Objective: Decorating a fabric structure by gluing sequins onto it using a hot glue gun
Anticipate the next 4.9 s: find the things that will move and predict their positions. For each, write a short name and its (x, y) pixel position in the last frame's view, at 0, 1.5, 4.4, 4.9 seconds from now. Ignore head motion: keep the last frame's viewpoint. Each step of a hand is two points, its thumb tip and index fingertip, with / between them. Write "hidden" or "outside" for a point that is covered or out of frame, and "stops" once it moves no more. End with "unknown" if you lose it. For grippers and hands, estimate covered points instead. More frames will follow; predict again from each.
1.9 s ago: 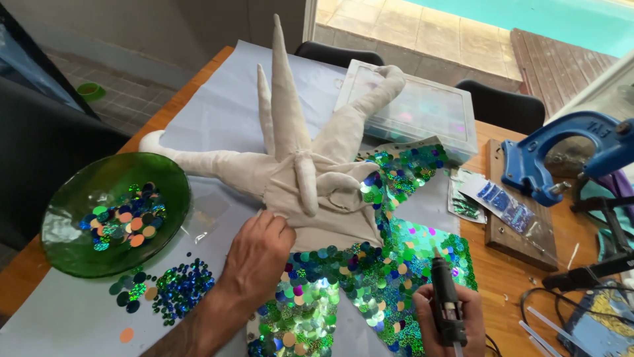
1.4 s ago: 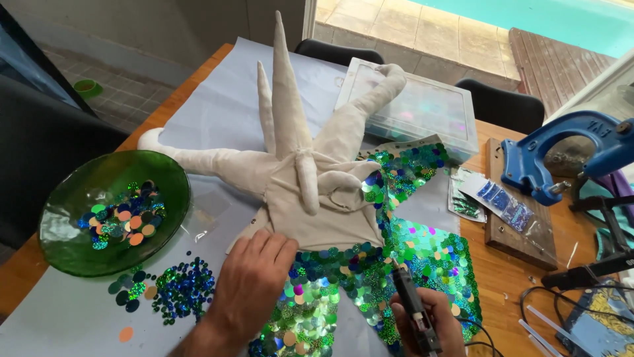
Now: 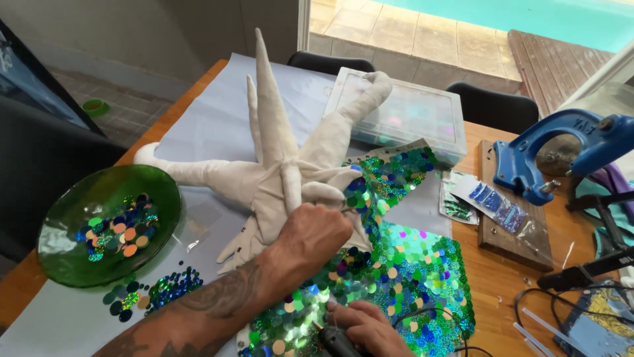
black hot glue gun: (339, 343) (346, 332) hidden hidden
left hand: (333, 226)/(332, 238) (288, 266)/(322, 252) (121, 311)/(125, 294) (110, 308)/(115, 292)

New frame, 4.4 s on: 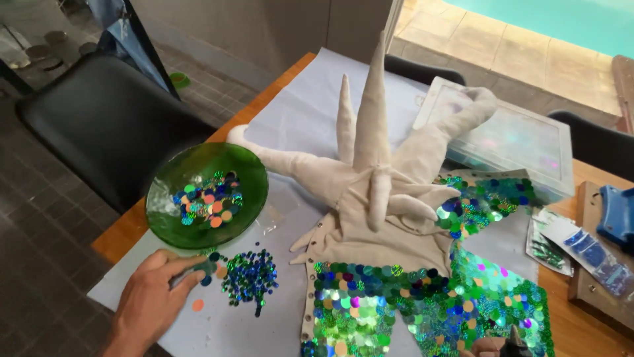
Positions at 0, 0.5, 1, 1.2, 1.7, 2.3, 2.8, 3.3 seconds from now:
black hot glue gun: hidden hidden (488, 320) (471, 296) (454, 291) (452, 292) (450, 294) (459, 297)
teal green sequin: hidden hidden (292, 284) (348, 287) (393, 270) (403, 270) (403, 269) (410, 269)
left hand: (200, 273)/(203, 257) (198, 270)/(201, 255) (289, 287)/(286, 284) (343, 288)/(343, 286) (392, 278)/(389, 278) (400, 272)/(399, 273) (399, 271)/(396, 268) (408, 270)/(401, 268)

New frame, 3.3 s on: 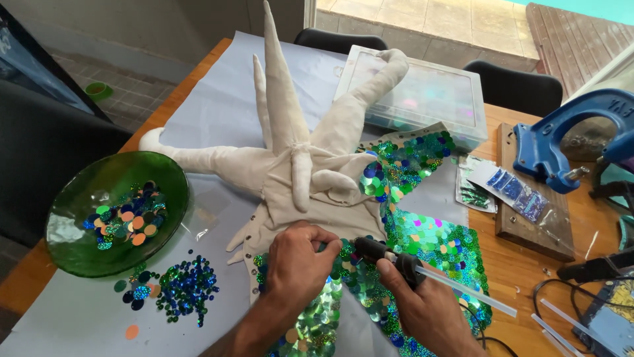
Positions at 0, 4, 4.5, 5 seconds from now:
black hot glue gun: (390, 258) (400, 267) (396, 252) (392, 245)
left hand: (341, 244)/(336, 243) (82, 349)/(88, 334) (298, 258)/(299, 258) (344, 237)/(348, 235)
right hand: (381, 262)/(390, 292) (391, 275)/(383, 267) (388, 255)/(394, 298) (381, 245)/(403, 283)

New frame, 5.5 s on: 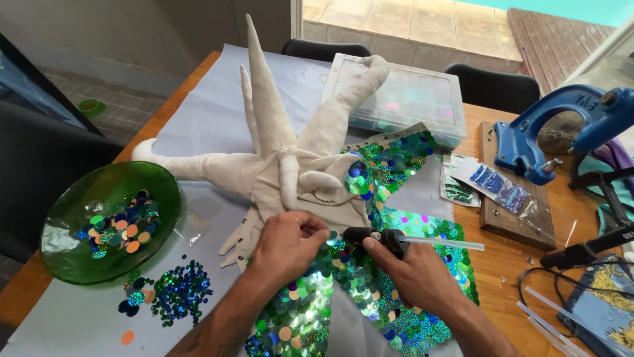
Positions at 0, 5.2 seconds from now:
black hot glue gun: (376, 238) (408, 274)
left hand: (327, 234)/(327, 235) (137, 308)/(137, 295)
right hand: (366, 242)/(392, 272) (404, 277)/(399, 264)

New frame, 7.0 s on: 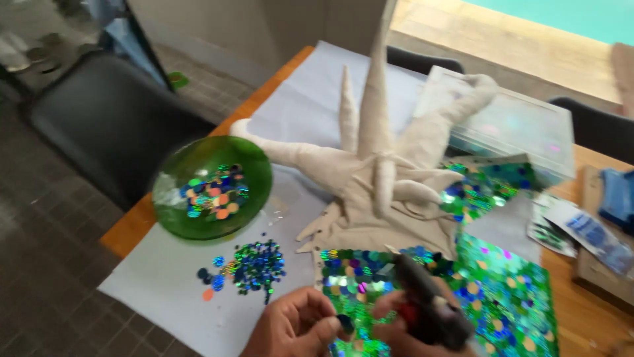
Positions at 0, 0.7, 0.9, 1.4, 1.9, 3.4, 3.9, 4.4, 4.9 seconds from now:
black hot glue gun: (430, 300) outside (577, 338) (483, 268) (472, 260) (480, 261) (494, 264) (514, 263) (537, 264)
dark blue sequin: (345, 324) (378, 280) (395, 262) (406, 254) (415, 246) (427, 251) (429, 252) (435, 252) (435, 252)
left hand: (338, 320)/(332, 320) (373, 285)/(378, 279) (397, 262)/(404, 244) (413, 254)/(430, 241) (414, 242)/(432, 243) (428, 245)/(425, 246) (428, 246)/(426, 249) (430, 249)/(428, 245) (409, 254)/(432, 250)
right hand: (378, 325)/(397, 274) (566, 346)/outside (562, 318)/(582, 326) (482, 264)/(476, 302) (469, 256)/(473, 297) (472, 259)/(489, 296) (493, 263)/(494, 298) (513, 265)/(505, 299) (538, 266)/(515, 292)

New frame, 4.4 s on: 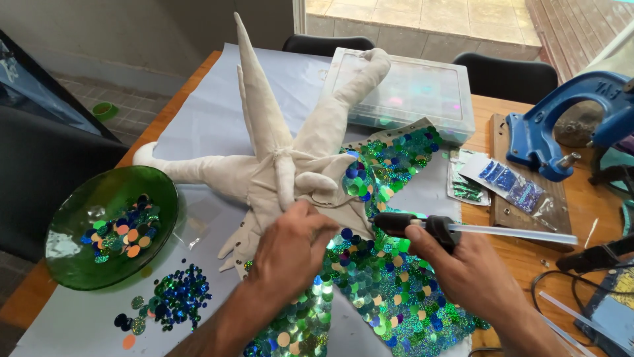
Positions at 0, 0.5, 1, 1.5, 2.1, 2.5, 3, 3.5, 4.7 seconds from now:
black hot glue gun: (416, 227) (433, 222) (544, 194) (548, 181) (522, 188) (518, 191) (512, 194) (498, 191) (411, 224)
horned cream fabric structure with sequined panels: (303, 200) (303, 200) (309, 201) (317, 197) (327, 194) (318, 199) (314, 193) (330, 193) (318, 202)
left hand: (338, 232)/(338, 228) (323, 242)/(345, 232) (319, 248)/(355, 236) (345, 218)/(348, 211) (345, 238)/(350, 232) (342, 227)/(352, 216) (337, 208)/(341, 200) (338, 192)/(340, 188) (342, 188)/(338, 194)
right hand: (412, 230)/(416, 263) (430, 225)/(422, 254) (527, 203)/(493, 201) (525, 189)/(502, 188) (504, 197)/(494, 200) (502, 199)/(488, 203) (496, 202)/(488, 212) (476, 202)/(489, 215) (384, 255)/(412, 228)

